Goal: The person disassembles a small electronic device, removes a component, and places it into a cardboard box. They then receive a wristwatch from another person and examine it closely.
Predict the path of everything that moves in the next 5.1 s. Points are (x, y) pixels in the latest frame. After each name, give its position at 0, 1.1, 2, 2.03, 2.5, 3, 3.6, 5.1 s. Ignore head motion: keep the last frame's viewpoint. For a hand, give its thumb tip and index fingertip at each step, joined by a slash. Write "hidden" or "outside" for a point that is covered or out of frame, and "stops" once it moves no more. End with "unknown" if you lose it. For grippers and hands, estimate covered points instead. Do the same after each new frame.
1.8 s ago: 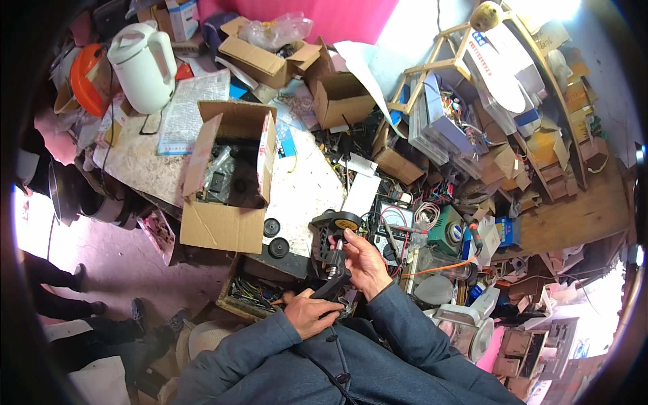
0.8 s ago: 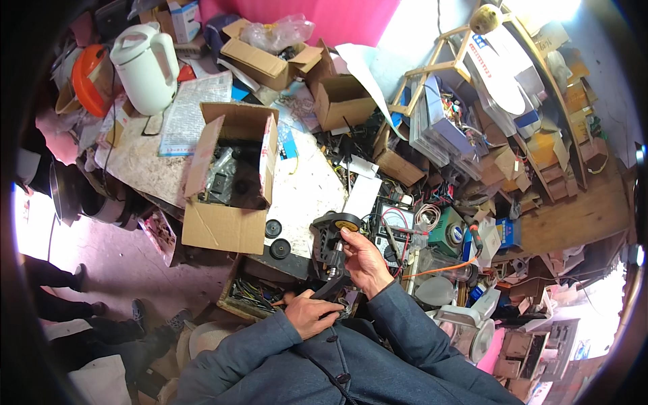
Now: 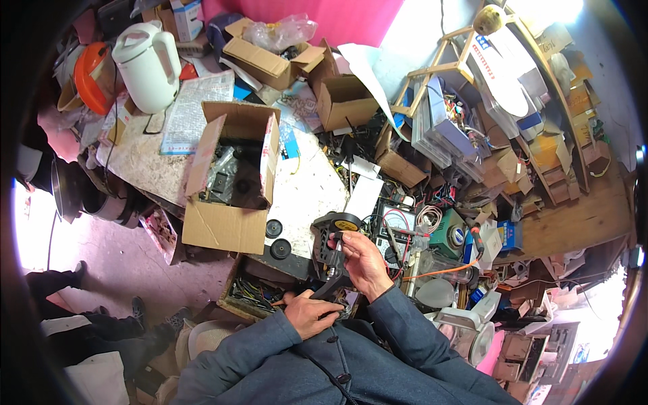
right hand: (348, 235)/(340, 233) (351, 234)/(346, 233) (369, 234)/(357, 241) (368, 233)/(357, 240) (374, 230)/(359, 235) (357, 230)/(346, 233) (350, 229)/(347, 230) (327, 222)/(345, 213)

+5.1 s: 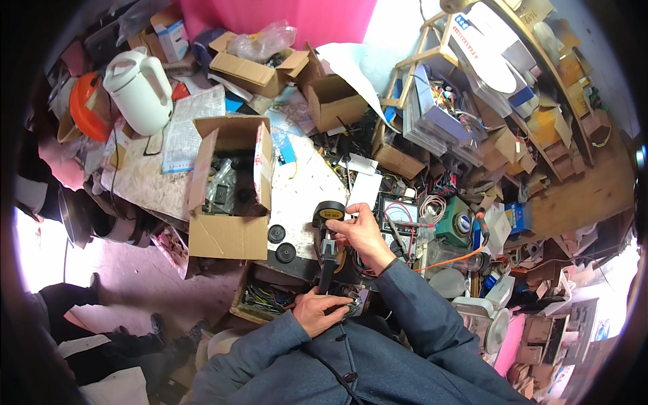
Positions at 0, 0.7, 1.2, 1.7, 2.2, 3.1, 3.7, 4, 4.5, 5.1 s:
black watch case press with lever: (329, 238) (302, 203) stops
metal wristwatch: (351, 307) (320, 262) (323, 194) (280, 189) (292, 283) (287, 291) (285, 289) (284, 289) (271, 295) (267, 294)
small black round die: hidden (333, 216) (332, 214) (347, 215) (327, 270) (309, 282) (306, 279) (304, 278) (318, 241) (320, 238)
left hand: (346, 311)/(351, 301) (308, 261)/(313, 248) (309, 194)/(314, 181) (266, 193)/(270, 179) (275, 278)/(289, 268) (288, 277)/(295, 265) (288, 281)/(293, 266) (287, 281)/(292, 266) (271, 288)/(272, 277) (264, 286)/(265, 275)
right hand: (328, 222)/(345, 211) (350, 228)/(349, 227) (336, 224)/(336, 209) (338, 226)/(349, 208) (328, 287)/(317, 256) (314, 297)/(307, 270) (311, 294)/(303, 270) (308, 294)/(301, 269) (322, 249)/(326, 236) (274, 244)/(284, 228)

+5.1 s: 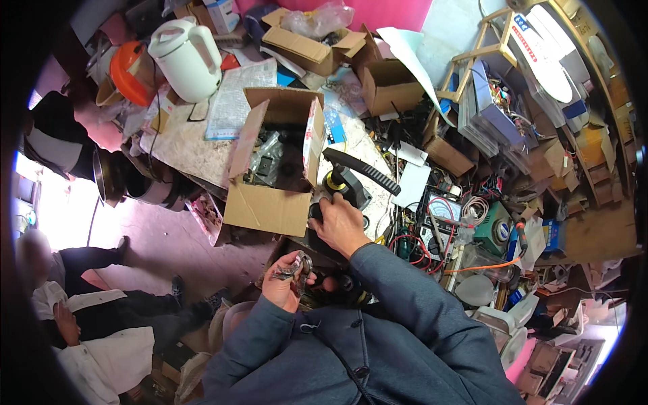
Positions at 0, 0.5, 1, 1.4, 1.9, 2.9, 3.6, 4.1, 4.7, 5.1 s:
black watch case press with lever: (348, 183) (348, 183) (348, 183) (348, 183) (348, 183) (341, 176) (360, 194) (360, 190) (363, 195) (365, 198)
metal wristwatch: (298, 271) (302, 265) (305, 270) (306, 271) (308, 267) (335, 245) (341, 204) (337, 191) (340, 211) (340, 214)
black round die: (316, 212) (327, 250) (326, 262) (324, 264) (325, 259) hidden hidden hidden hidden hidden
left hand: (297, 263)/(299, 252) (303, 256)/(308, 244) (307, 259)/(312, 250) (305, 262)/(312, 252) (309, 260)/(321, 257) (331, 235)/(333, 224) (334, 201)/(329, 190) (331, 183)/(325, 178) (327, 199)/(325, 197) (330, 203)/(329, 201)
right hand: (313, 223)/(326, 207) (329, 263)/(331, 237) (317, 279)/(326, 253) (321, 278)/(324, 252) (320, 275)/(322, 253) (346, 176)/(358, 163) (395, 209)/(407, 203) (386, 200)/(395, 191) (373, 193)/(376, 180) (338, 234)/(353, 235)

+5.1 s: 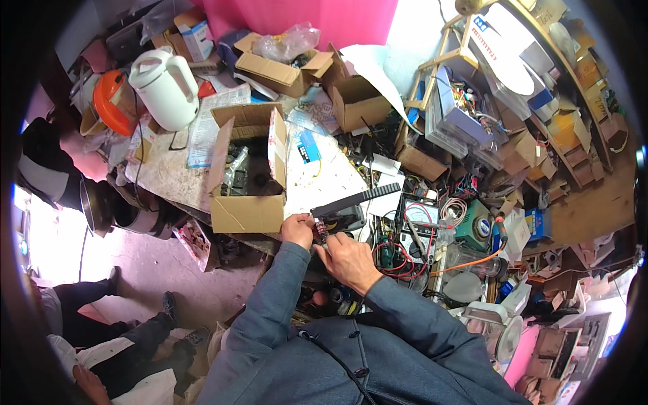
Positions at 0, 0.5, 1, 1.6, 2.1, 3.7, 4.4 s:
left hand: (310, 220)/(309, 218) (308, 220)/(307, 219) (310, 222)/(311, 219) (309, 221)/(309, 216) (313, 221)/(312, 216) (326, 229)/(319, 219) (322, 223)/(314, 217)
right hand: (318, 249)/(334, 248) (319, 232)/(328, 229) (322, 237)/(325, 225) (321, 243)/(321, 231) (323, 246)/(324, 222) (338, 212)/(349, 206) (334, 209)/(346, 205)

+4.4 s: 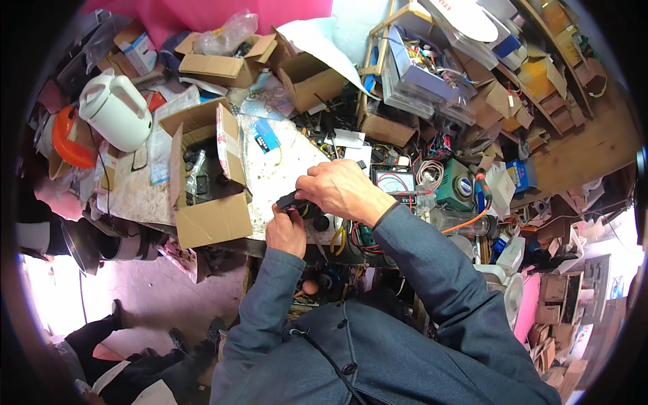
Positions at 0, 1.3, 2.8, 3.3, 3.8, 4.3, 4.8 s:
left hand: (295, 212)/(286, 207) (290, 209)/(286, 212) (294, 207)/(289, 200) (284, 205)/(285, 195) (293, 218)/(290, 189) (300, 218)/(288, 192) (310, 215)/(286, 201)

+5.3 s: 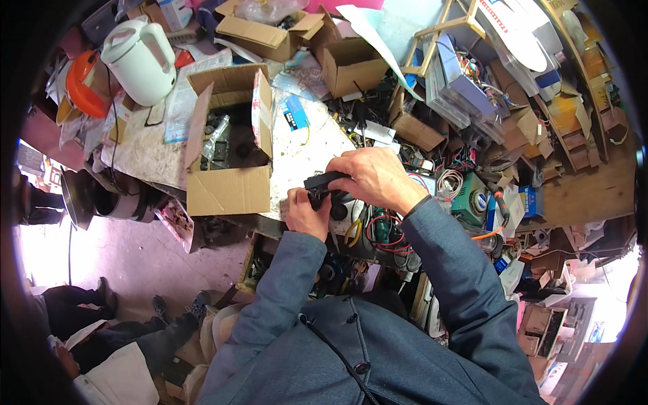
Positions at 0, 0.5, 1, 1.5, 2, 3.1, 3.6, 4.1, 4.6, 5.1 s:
black watch case press with lever: (324, 188) (323, 188) (323, 188) (323, 189) (323, 189) (323, 189) (323, 189) (328, 189) (330, 194) (334, 197)
metal wristwatch: hidden hidden hidden hidden hidden hidden hidden (325, 176) (328, 184) (330, 190)
left hand: (327, 196)/(308, 193) (328, 195)/(309, 193) (329, 196)/(309, 190) (328, 196)/(311, 189) (330, 195)/(314, 187) (330, 196)/(313, 186) (329, 195)/(313, 186) (330, 198)/(310, 190) (330, 207)/(313, 191) (331, 212)/(315, 193)

